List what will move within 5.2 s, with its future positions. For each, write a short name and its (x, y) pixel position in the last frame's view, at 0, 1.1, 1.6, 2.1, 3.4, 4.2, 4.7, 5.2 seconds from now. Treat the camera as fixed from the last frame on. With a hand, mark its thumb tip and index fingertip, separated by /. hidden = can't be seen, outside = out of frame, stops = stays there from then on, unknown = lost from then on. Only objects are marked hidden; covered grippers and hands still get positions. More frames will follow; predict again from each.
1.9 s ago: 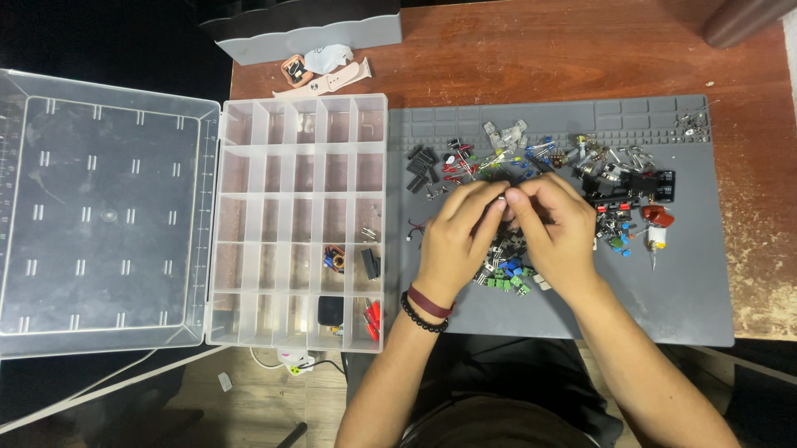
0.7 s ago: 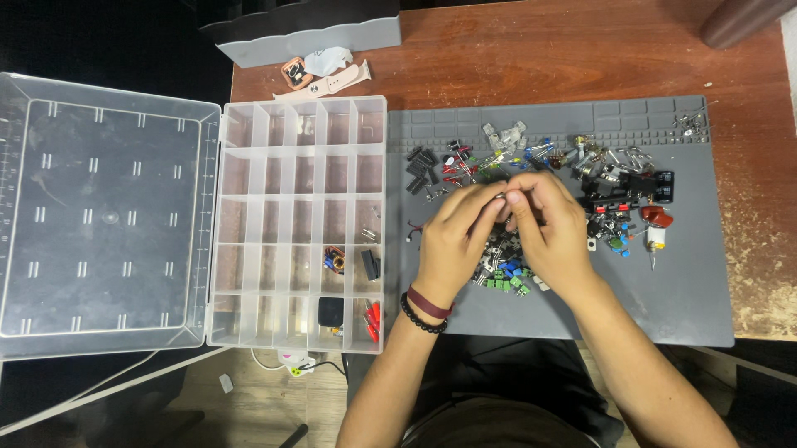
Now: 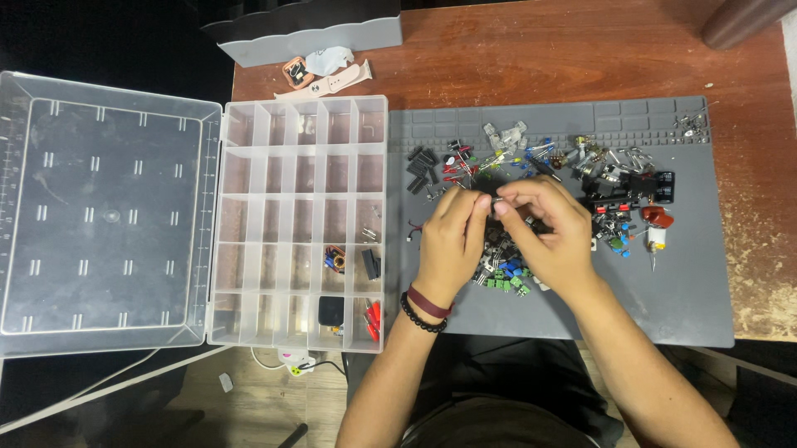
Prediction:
small silver wire-lead component: (494, 200) (494, 204) (501, 194) (501, 198) (501, 202) (377, 215) (377, 209) (377, 209)
left hand: (483, 199)/(485, 213) (488, 199)/(489, 211) (489, 197)/(494, 192) (495, 202)/(504, 194) (489, 203)/(493, 209) (483, 212)/(479, 217) (496, 219)/(484, 231) (496, 208)/(496, 215)
right hand: (500, 203)/(502, 191) (497, 208)/(498, 195) (512, 190)/(512, 184) (499, 198)/(510, 189) (502, 195)/(497, 213) (372, 232)/(361, 231) (387, 201)/(366, 194) (692, 144)/(684, 134)

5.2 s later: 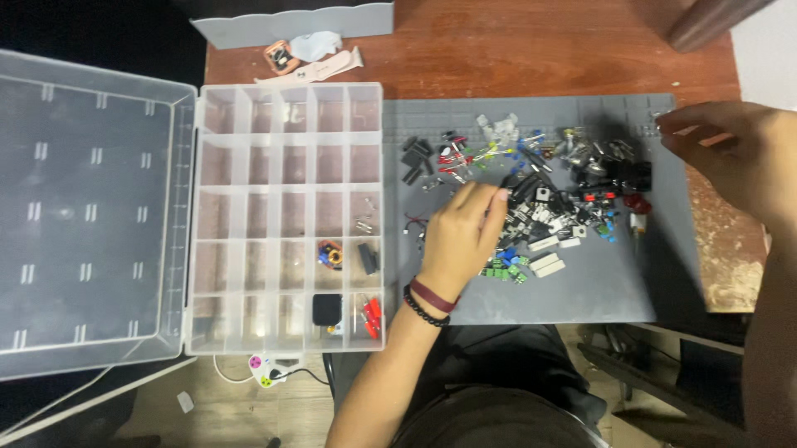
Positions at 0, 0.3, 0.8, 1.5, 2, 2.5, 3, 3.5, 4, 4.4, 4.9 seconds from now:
small silver wire-lead component: hidden hidden hidden hidden (602, 148) (538, 129) (495, 167) (496, 173) (498, 171) (493, 177) (500, 172)
left hand: (501, 196)/(499, 205) (498, 193)/(494, 202) (502, 191)/(500, 202) (503, 191)/(500, 203) (502, 191)/(500, 204) (497, 181)/(497, 174) (495, 177)/(498, 159) (487, 179)/(493, 168) (490, 178)/(495, 168) (482, 178)/(489, 182) (495, 181)/(502, 158)
right hand: (671, 136)/(663, 127) (652, 148)/(646, 132) (609, 154)/(603, 130) (600, 153)/(606, 146) (608, 150)/(603, 149) (539, 139)/(535, 108) (491, 169)/(501, 164) (502, 177)/(498, 165) (501, 170)/(496, 174) (494, 180)/(494, 174) (502, 169)/(496, 176)

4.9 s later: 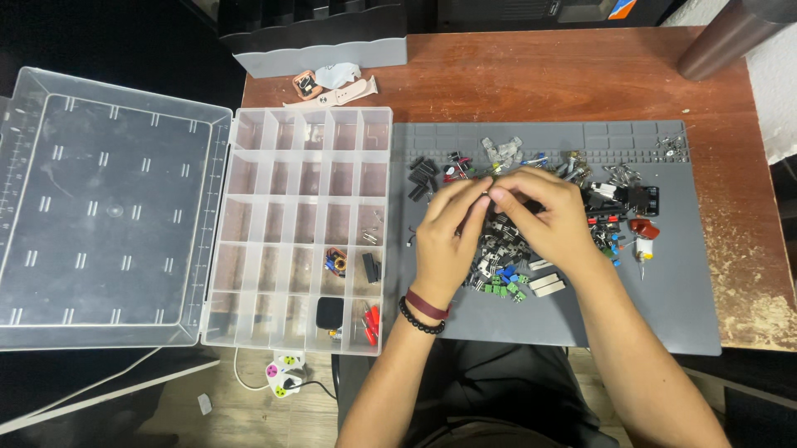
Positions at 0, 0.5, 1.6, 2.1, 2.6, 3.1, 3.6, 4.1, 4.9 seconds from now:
left hand: (483, 200)/(489, 178) (475, 198)/(485, 191) (478, 198)/(484, 189) (483, 201)/(487, 189) (480, 198)/(485, 189) (484, 199)/(489, 183) (478, 198)/(483, 192) (480, 199)/(482, 186) (477, 199)/(487, 196)
right hand: (491, 189)/(486, 195) (492, 200)/(490, 188) (495, 192)/(490, 184) (496, 185)/(489, 196) (498, 191)/(491, 180) (495, 189)/(489, 198) (495, 199)/(489, 187) stops

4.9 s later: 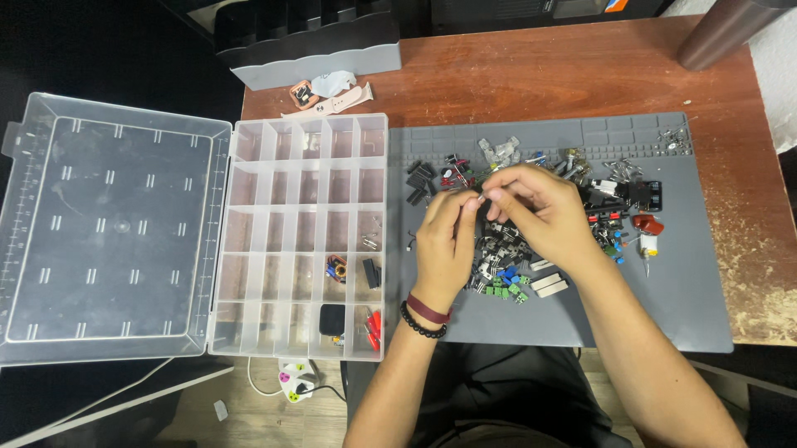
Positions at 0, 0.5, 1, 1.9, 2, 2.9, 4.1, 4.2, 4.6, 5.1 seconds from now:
left hand: (471, 201)/(481, 199) (471, 201)/(475, 197) (481, 204)/(487, 204) (465, 199)/(473, 206) (467, 199)/(476, 199) (477, 203)/(481, 195) (459, 200)/(470, 206) (462, 200)/(472, 206) (467, 200)/(473, 178) (475, 201)/(477, 187)

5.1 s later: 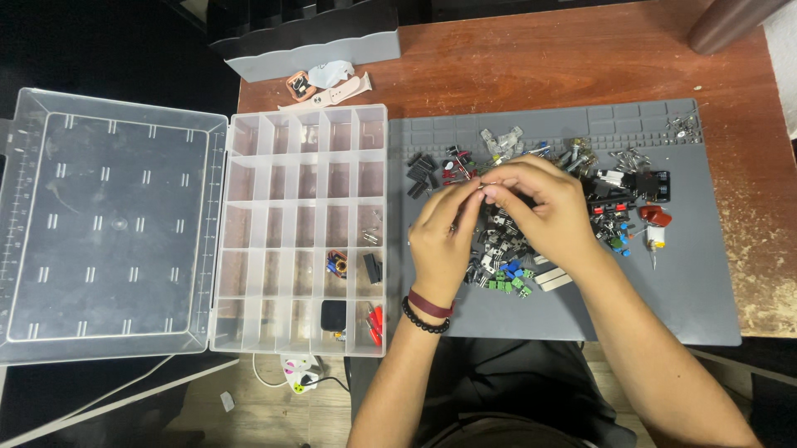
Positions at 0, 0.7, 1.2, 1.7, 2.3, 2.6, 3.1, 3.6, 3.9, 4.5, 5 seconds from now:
small silver wire-lead component: (483, 185) (495, 172) (485, 190) (480, 185) (477, 195) (481, 187) (480, 189) (486, 190) (478, 191) stops
left hand: (476, 194)/(479, 180) (482, 199)/(490, 180) (477, 195)/(482, 184) (474, 194)/(475, 175) (464, 191)/(475, 200) (477, 194)/(480, 180) (470, 193)/(477, 193) (483, 197)/(483, 188) (468, 192)/(478, 201) (480, 196)/(479, 186) (474, 194)/(477, 182)
right hand: (486, 186)/(483, 178) (496, 176)/(496, 160) (485, 192)/(484, 182) (489, 183)/(481, 181) (485, 199)/(478, 187) (491, 186)/(487, 181) (485, 195)/(482, 181) stops

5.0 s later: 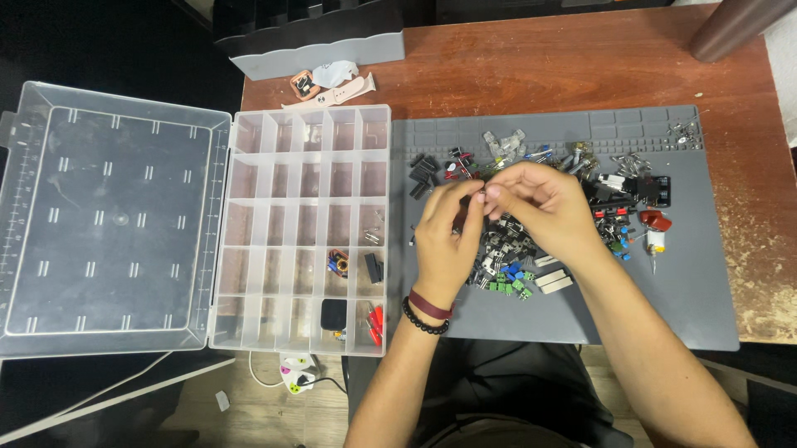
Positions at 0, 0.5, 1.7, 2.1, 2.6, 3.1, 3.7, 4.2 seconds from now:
small silver wire-lead component: (483, 190) (496, 180) (484, 191) (488, 191) (483, 188) (480, 194) (485, 190) (490, 187)
right hand: (488, 192)/(484, 188) (508, 180)/(486, 168) (488, 192)/(484, 186) (493, 184)/(493, 202) (493, 190)/(484, 183) (483, 202)/(477, 191) (488, 197)/(485, 185) (491, 189)/(495, 183)

